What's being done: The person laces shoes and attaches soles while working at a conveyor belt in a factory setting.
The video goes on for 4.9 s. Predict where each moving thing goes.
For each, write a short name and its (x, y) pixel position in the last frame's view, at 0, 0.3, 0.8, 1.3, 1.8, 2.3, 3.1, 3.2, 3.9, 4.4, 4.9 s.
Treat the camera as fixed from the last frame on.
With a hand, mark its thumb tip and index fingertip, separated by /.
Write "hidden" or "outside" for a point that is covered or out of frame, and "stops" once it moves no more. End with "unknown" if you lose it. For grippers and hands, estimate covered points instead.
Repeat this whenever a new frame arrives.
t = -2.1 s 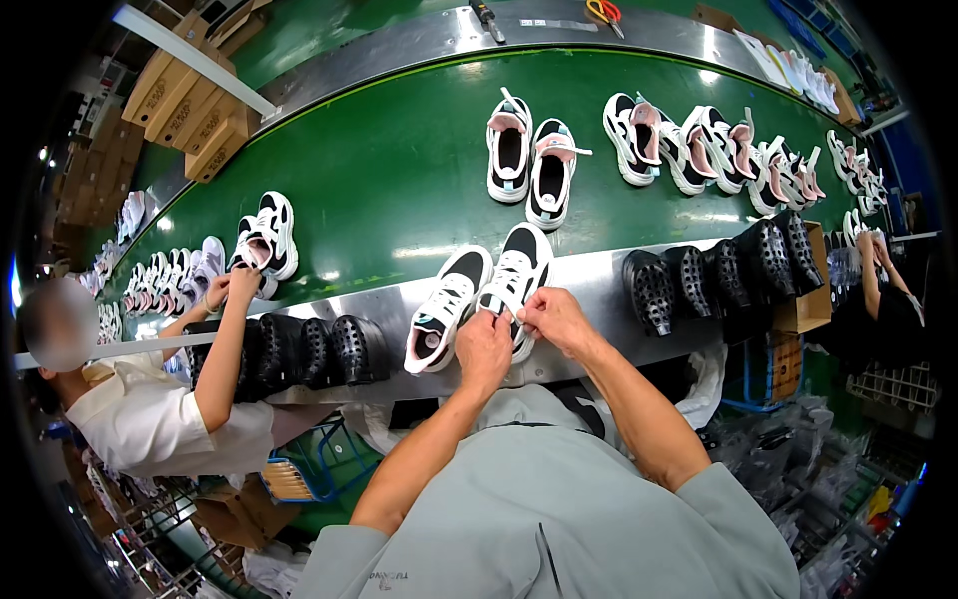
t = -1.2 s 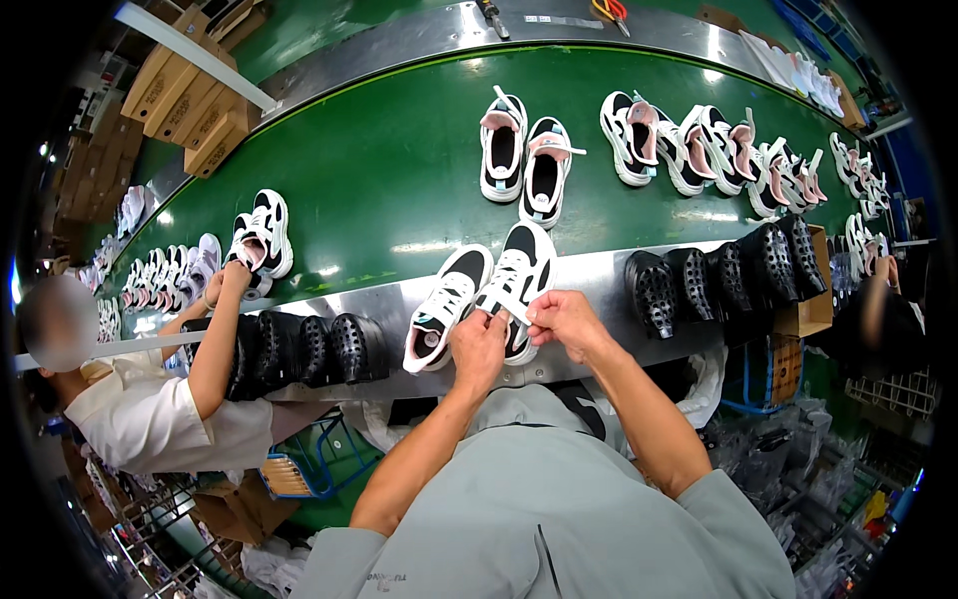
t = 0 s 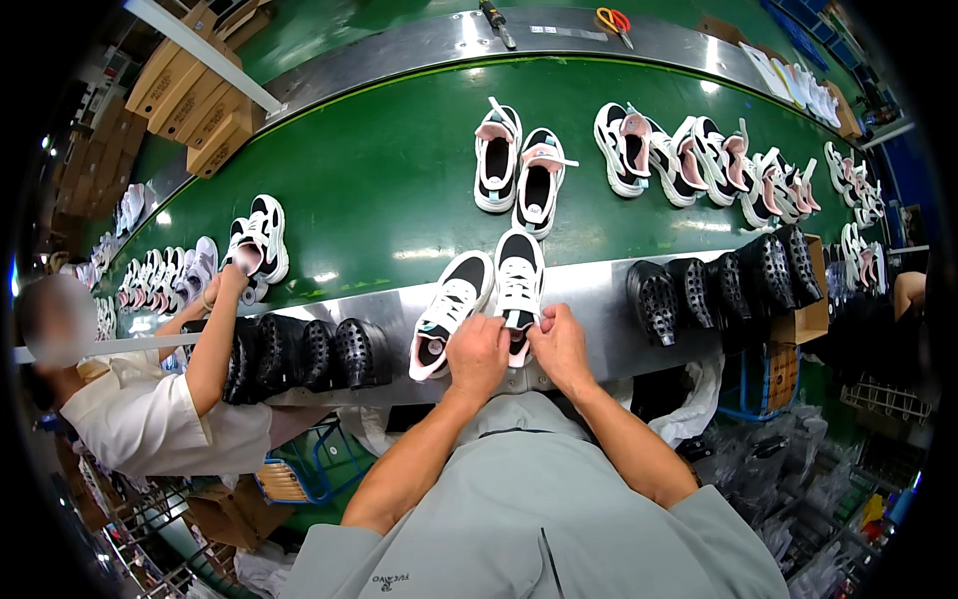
white and black sneaker: (451, 313) (451, 313) (429, 309) (331, 220) (309, 231) stops
white and black sneaker: (518, 292) (519, 299) (477, 302) (373, 220) (350, 222) stops
white and black sneaker: (497, 157) (497, 157) (497, 157) (497, 157) (475, 155) (476, 193) (486, 316) (486, 316) (486, 316) (486, 316) (498, 293)
white and black sneaker: (539, 183) (539, 183) (539, 183) (539, 183) (539, 183) (540, 198) (551, 291) (549, 293) (564, 299) (567, 286) (554, 300)
black perforated shoe insert: hidden hidden hidden hidden hidden (730, 294) (728, 297) (637, 328) (568, 316) hidden hidden
left hand: (506, 328)/(503, 322) (484, 363)/(482, 349) (491, 387)/(490, 362) (372, 267)/(361, 249) (475, 210)/(488, 199) (511, 241)/(499, 224) (519, 289)/(508, 279) (529, 283)/(511, 278) (568, 308)/(560, 305) (556, 305)/(540, 282) (516, 344)/(506, 307)
right hand: (530, 330)/(541, 318) (535, 329)/(545, 322) (503, 340)/(509, 315) (582, 327)/(584, 316) (575, 366)/(577, 357) (672, 375)/(677, 368) (721, 335)/(745, 324) (650, 356)/(659, 348) (557, 328)/(575, 323) (576, 300)/(589, 298) (561, 319)/(567, 307)

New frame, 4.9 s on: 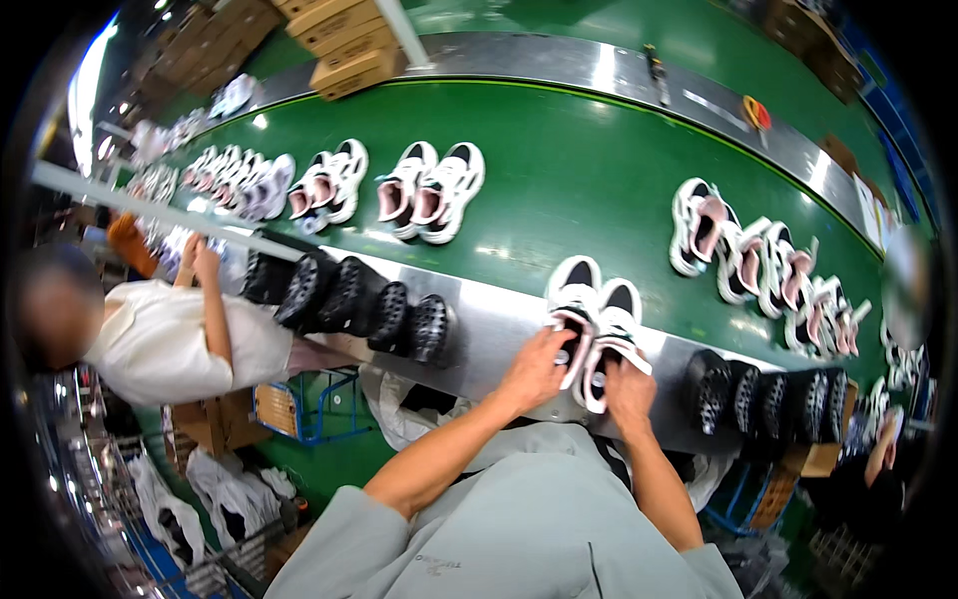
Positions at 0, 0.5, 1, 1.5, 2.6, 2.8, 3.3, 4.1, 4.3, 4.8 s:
white and black sneaker: (569, 314) (564, 319) (564, 319) (595, 317) (572, 341) (578, 345) (575, 342) (515, 237) (479, 205) (463, 210)
white and black sneaker: (611, 341) (639, 352) (639, 352) (639, 352) (639, 352) (639, 352) (639, 352) (560, 252) (531, 210) (513, 209)
white and black sneaker: (695, 226) (695, 226) (695, 226) (695, 226) (695, 226) (695, 226) (695, 226) (695, 226) (695, 226) (666, 247)
white and black sneaker: (739, 261) (739, 261) (739, 261) (739, 261) (739, 261) (739, 261) (739, 261) (739, 261) (722, 259) (692, 267)
black perforated shoe insert: (305, 291) (313, 296) (520, 344) (593, 388) (577, 357) hidden hidden hidden hidden hidden
left hand: (561, 368)/(566, 331) (356, 320)/(328, 308) (519, 390)/(507, 348) (587, 346)/(583, 321) (588, 333)/(594, 336) (590, 344)/(588, 342) (549, 372)/(549, 332) (545, 299)/(540, 277) (519, 250)/(514, 239) (647, 304)/(667, 293)
right hand: (609, 362)/(619, 354) (579, 401)/(592, 407) (545, 355)/(536, 353) (583, 417)/(612, 417) (566, 373)/(596, 368) (571, 363)/(602, 360) (588, 383)/(603, 376) (695, 319)/(712, 302) (716, 313)/(730, 292) (662, 313)/(669, 311)

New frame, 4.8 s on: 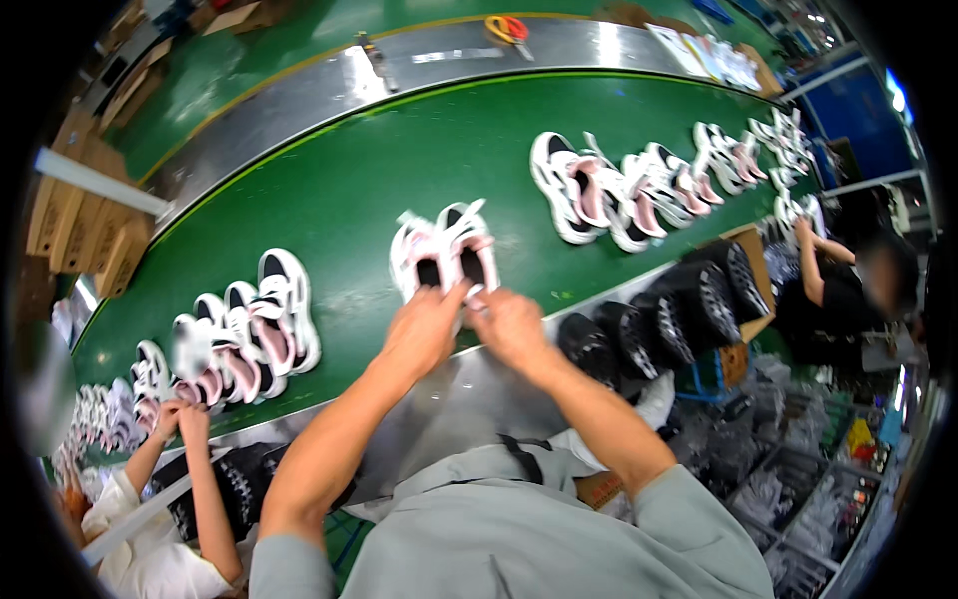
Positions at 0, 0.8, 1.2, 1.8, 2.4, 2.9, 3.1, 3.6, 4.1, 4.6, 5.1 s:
white and black sneaker: (421, 264) (374, 461) (374, 461) (374, 461) (374, 461) (374, 461) (374, 461) (374, 461) (415, 392) (419, 390) (426, 382)
white and black sneaker: (469, 255) (475, 402) (470, 396) (472, 376) (477, 366) (468, 391) (455, 409) (484, 388) stops
black perforated shoe insert: (629, 338) (629, 338) (644, 335) (490, 375) hidden hidden hidden hidden hidden hidden hidden
black perforated shoe insert: hidden hidden hidden hidden (286, 477) (286, 477) (290, 479) (400, 469) (464, 446) (446, 386) hidden
left hand: (447, 320)/(462, 295) (466, 392)/(457, 374) (463, 382)/(450, 374) (490, 370)/(481, 362) (466, 442)/(436, 414) (410, 465)/(387, 457) (308, 497)/(290, 501) (409, 490)/(369, 472) (433, 405)/(418, 391) (435, 379)/(428, 379) (438, 404)/(398, 360)
right hand: (470, 314)/(479, 305) (626, 364)/(654, 352) (641, 372)/(662, 367) (488, 389)/(498, 374) (495, 369)/(510, 357) (507, 406)/(525, 388) (490, 433)/(502, 427) (412, 480)/(403, 468) (474, 463)/(493, 448) (451, 403)/(462, 391) (448, 400)/(463, 381)

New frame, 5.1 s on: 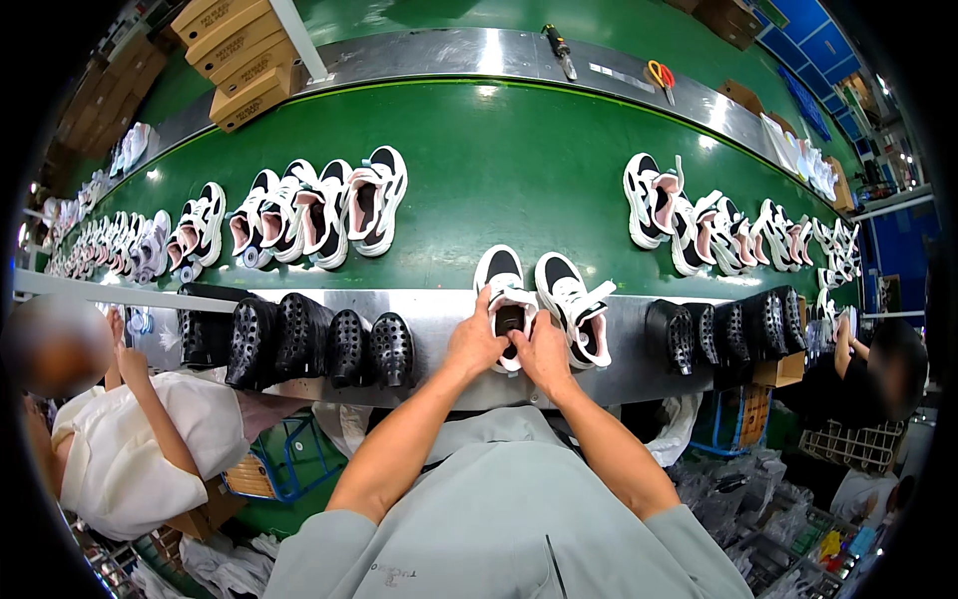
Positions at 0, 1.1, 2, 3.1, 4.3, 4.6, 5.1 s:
white and black sneaker: (506, 305) (505, 297) (499, 304) (541, 358) (511, 311) stops
white and black sneaker: (573, 308) (573, 308) (573, 308) (573, 308) (590, 319) (596, 315) (599, 302)
left hand: (503, 335)/(482, 281) (489, 321)/(493, 299) (504, 347)/(514, 330) (495, 383)/(510, 336) (544, 359)/(527, 351) (562, 328)/(557, 317) (596, 338)/(602, 325)
right hand: (513, 335)/(533, 323) (520, 316)/(516, 293) (540, 313)/(537, 319) (558, 368)/(556, 372) (589, 351)/(603, 341) (598, 340)/(598, 324) (589, 337)/(593, 347)

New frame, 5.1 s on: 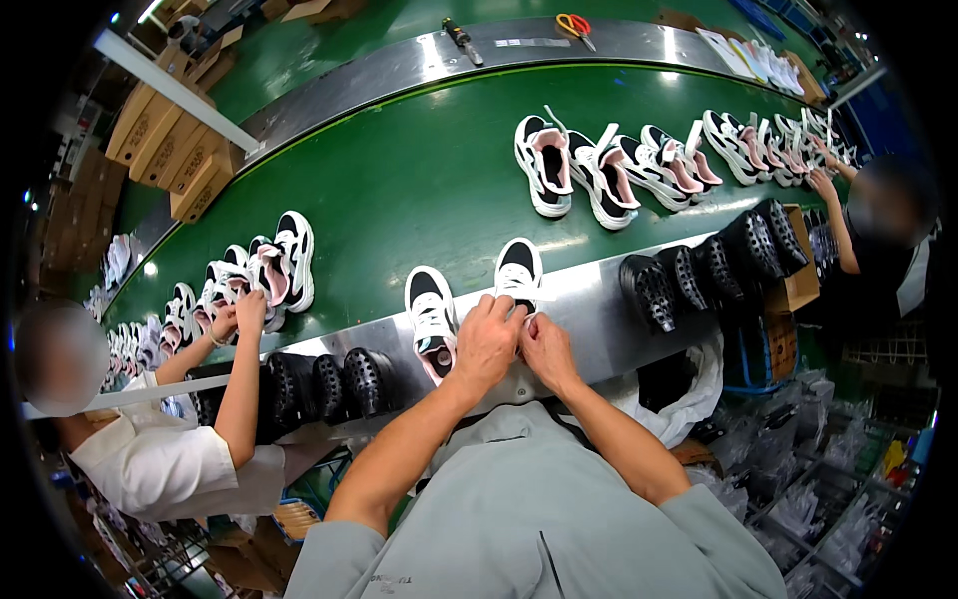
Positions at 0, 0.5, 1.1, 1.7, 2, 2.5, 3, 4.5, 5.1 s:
white and black sneaker: (434, 323) (434, 323) (434, 323) (434, 323) (434, 323) (452, 310) (374, 244) (320, 257) (320, 257)
white and black sneaker: (516, 289) (511, 294) (511, 297) (512, 299) (507, 299) (497, 297) (417, 228) (357, 238) (357, 238)
white and black sneaker: (602, 180) (602, 180) (602, 180) (602, 180) (602, 180) (602, 180) (593, 177) (559, 293) (560, 292)
left hand: (516, 329)/(519, 314) (506, 347)/(498, 338) (505, 326)/(493, 333) (499, 327)/(497, 336) (509, 332)/(504, 339) (485, 375)/(495, 347) (429, 279)/(414, 271) (541, 298)/(526, 252) (550, 298)/(547, 282)
right hand: (520, 328)/(532, 335) (509, 339)/(518, 342) (522, 281)/(526, 296) (520, 322)/(522, 331) (520, 328)/(525, 335) (514, 332)/(514, 317) (614, 224)/(613, 197) (617, 349)/(635, 321) (723, 306)/(744, 303)

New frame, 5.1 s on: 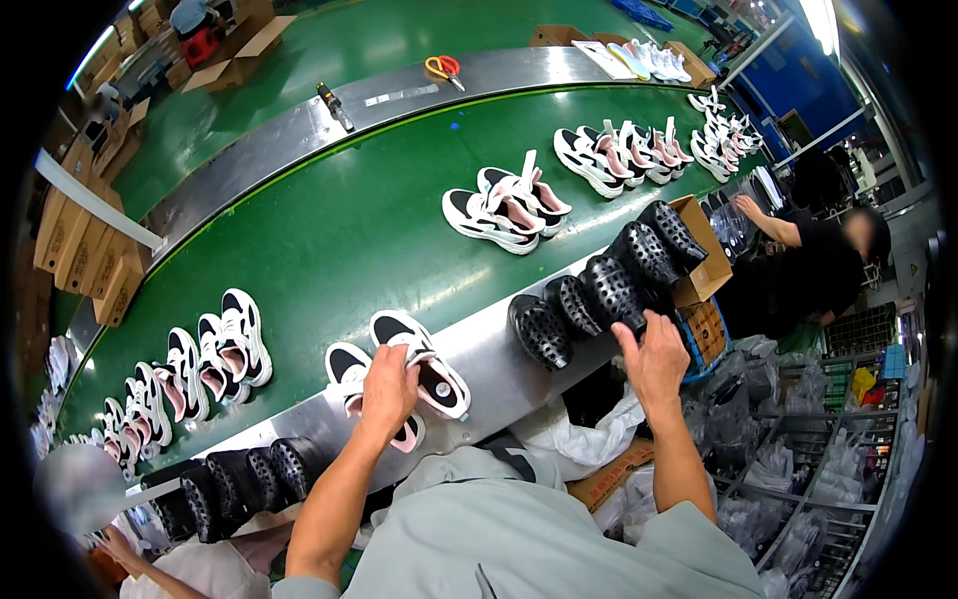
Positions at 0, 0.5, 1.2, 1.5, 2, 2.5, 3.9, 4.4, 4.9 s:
white and black sneaker: (364, 392) (364, 392) (364, 392) (354, 398) (354, 395) (354, 395) (407, 379) (411, 373) (400, 371)
white and black sneaker: (422, 362) (443, 350) (449, 349) (451, 356) (478, 343) stops
black perforated shoe insert: (615, 294) (464, 380) hidden hidden hidden hidden hidden hidden hidden
black perforated shoe insert: hidden hidden (234, 482) (234, 482) (234, 482) (264, 441) (431, 381) hidden hidden
left hand: (419, 368)/(412, 353) (448, 360)/(453, 354) (447, 371)/(423, 335) (422, 429)/(394, 410) (268, 482)/(251, 481) (296, 493)/(266, 488) (425, 368)/(422, 363) (417, 411)/(395, 373) (400, 402)/(389, 388)
right hand: (609, 332)/(637, 321) (460, 396)/(480, 390) (460, 367)/(472, 357) (460, 367)/(469, 354) (491, 397)/(508, 389) (367, 435)/(367, 416) (429, 403)/(428, 380) (427, 388)/(445, 369) (420, 403)/(397, 397)

